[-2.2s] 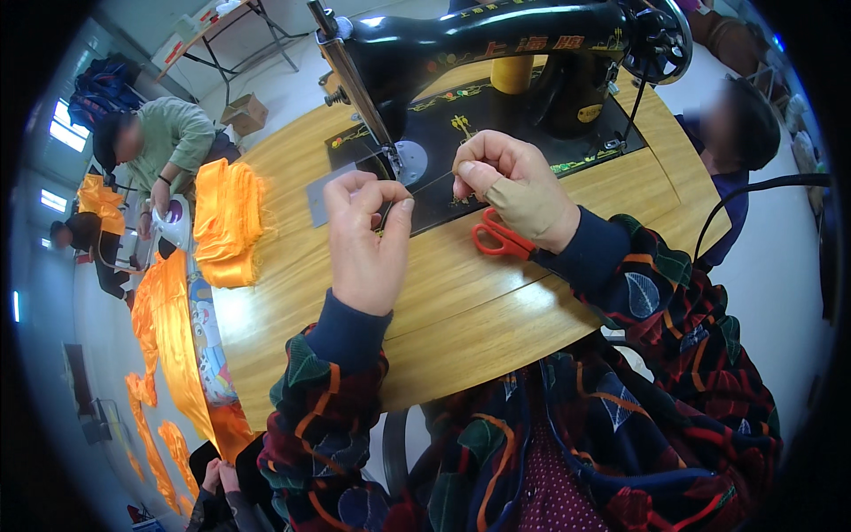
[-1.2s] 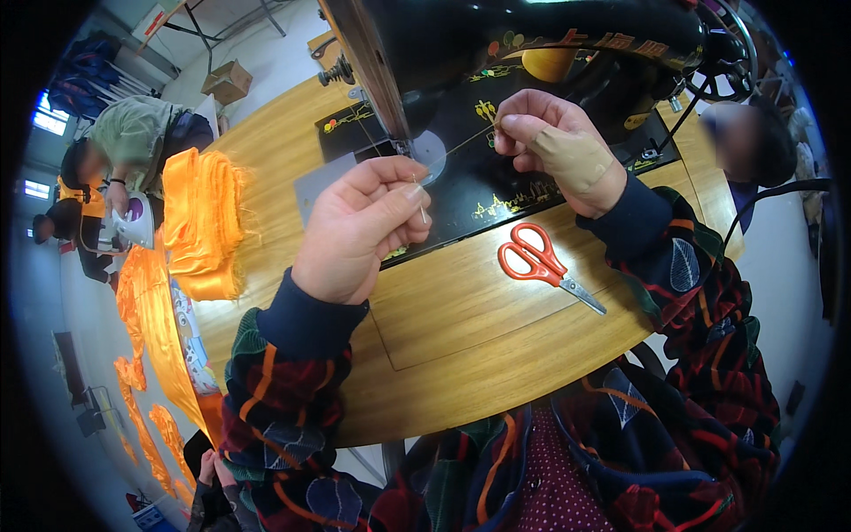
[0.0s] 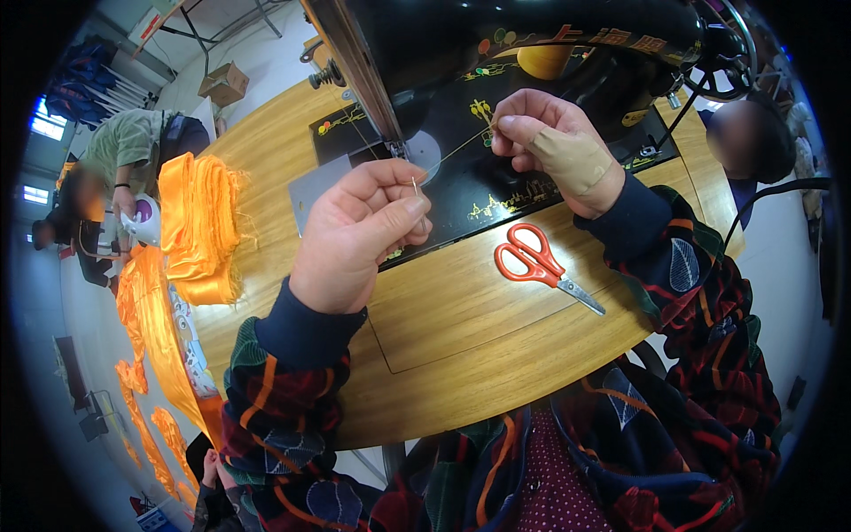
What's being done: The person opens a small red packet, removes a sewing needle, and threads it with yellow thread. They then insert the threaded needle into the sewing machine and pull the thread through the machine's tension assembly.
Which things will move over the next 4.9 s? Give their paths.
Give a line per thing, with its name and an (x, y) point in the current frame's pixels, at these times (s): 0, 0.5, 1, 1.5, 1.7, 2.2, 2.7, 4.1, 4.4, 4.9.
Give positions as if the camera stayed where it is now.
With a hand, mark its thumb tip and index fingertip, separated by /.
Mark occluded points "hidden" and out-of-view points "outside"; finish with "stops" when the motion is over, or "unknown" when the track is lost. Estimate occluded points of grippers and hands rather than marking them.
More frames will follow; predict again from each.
yellow thread: (459, 148) (457, 150) (454, 169) (447, 185) (448, 190) (440, 193) (404, 198) hidden hidden hidden
silver sewing needle: (418, 194) (411, 213) (411, 198) (402, 172) (408, 159) (401, 158) hidden hidden hidden hidden
left hand: (416, 200)/(422, 175) (395, 195)/(405, 174) (408, 204)/(406, 184) (392, 182)/(394, 170) (403, 174)/(404, 163) (392, 168)/(391, 160) (384, 157)/(384, 156) (399, 143)/(396, 138) stops
right hand: (501, 119)/(493, 118) (504, 131)/(498, 135) (515, 164)/(511, 167) (506, 177)/(503, 176) (498, 185)/(493, 183) (494, 193)/(490, 193) (437, 134)/(437, 120) (424, 110)/(431, 135) (423, 127)/(422, 132) (427, 120)/(418, 114)

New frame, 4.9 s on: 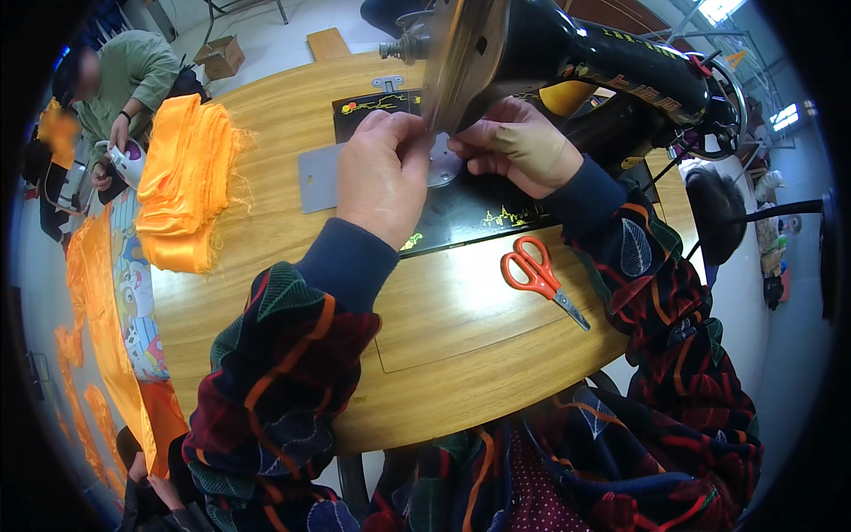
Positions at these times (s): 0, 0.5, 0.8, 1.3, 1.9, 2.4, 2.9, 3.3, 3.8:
right hand: (462, 123)/(450, 117) (455, 133)/(452, 123) (453, 132)/(448, 122) (462, 127)/(460, 124) (458, 140)/(459, 128) (457, 136)/(459, 129) (451, 141)/(457, 131) (454, 142)/(452, 127) (448, 156)/(437, 130)

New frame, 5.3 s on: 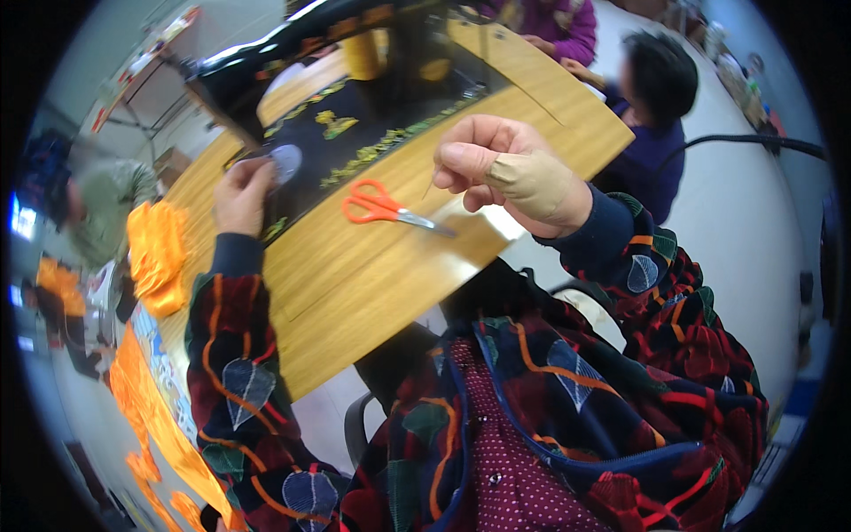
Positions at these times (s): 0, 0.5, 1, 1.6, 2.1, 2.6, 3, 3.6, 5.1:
yellow thread: (270, 206) (258, 202) (253, 202) (244, 206) (253, 207) (264, 209) (275, 211) (282, 220) (279, 225)
silver sewing needle: (429, 184) hidden hidden (552, 217) hidden hidden hidden hidden hidden
left hand: (267, 165)/(268, 162) (251, 167)/(251, 163) (246, 170)/(246, 165) (237, 171)/(236, 167) (228, 170)/(227, 167) (248, 172)/(248, 169) (260, 175)/(262, 171) (276, 186)/(278, 180) (279, 195)/(285, 184)
right hand: (449, 148)/(442, 157) (549, 216)/(547, 220) (523, 205)/(505, 198) (566, 202)/(562, 203) (531, 199)/(523, 198) (564, 155)/(551, 144) (315, 171)/(308, 164) (291, 200)/(292, 195) (298, 198)/(294, 195)

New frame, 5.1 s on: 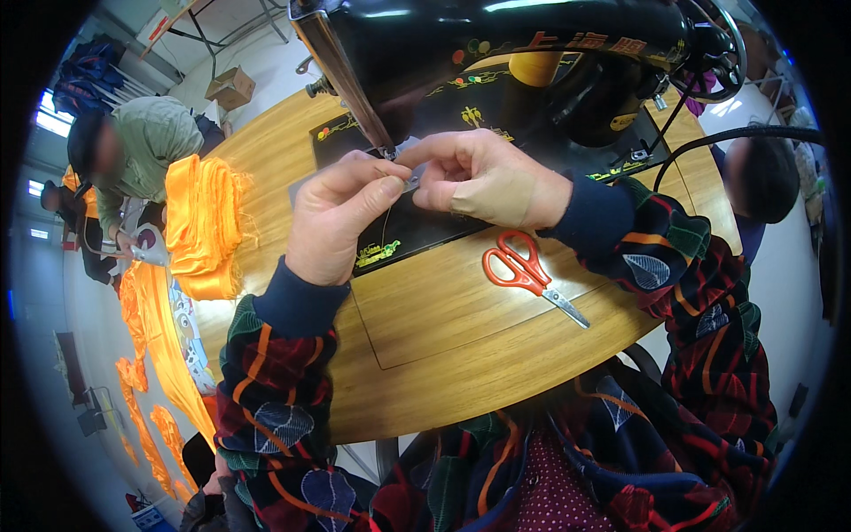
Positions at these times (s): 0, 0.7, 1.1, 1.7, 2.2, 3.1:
yellow thread: (387, 223) (397, 212) (395, 211) (398, 207) stops
left hand: (394, 187)/(403, 175) (392, 190)/(402, 179) (391, 188)/(403, 176) (386, 191)/(400, 178) (386, 185)/(403, 169) (356, 174)/(371, 155)
right hand: (418, 196)/(407, 187) (431, 207)/(432, 203) (432, 209)/(433, 205) (434, 213)/(434, 208) (439, 205)/(445, 204) (442, 204)/(442, 202)

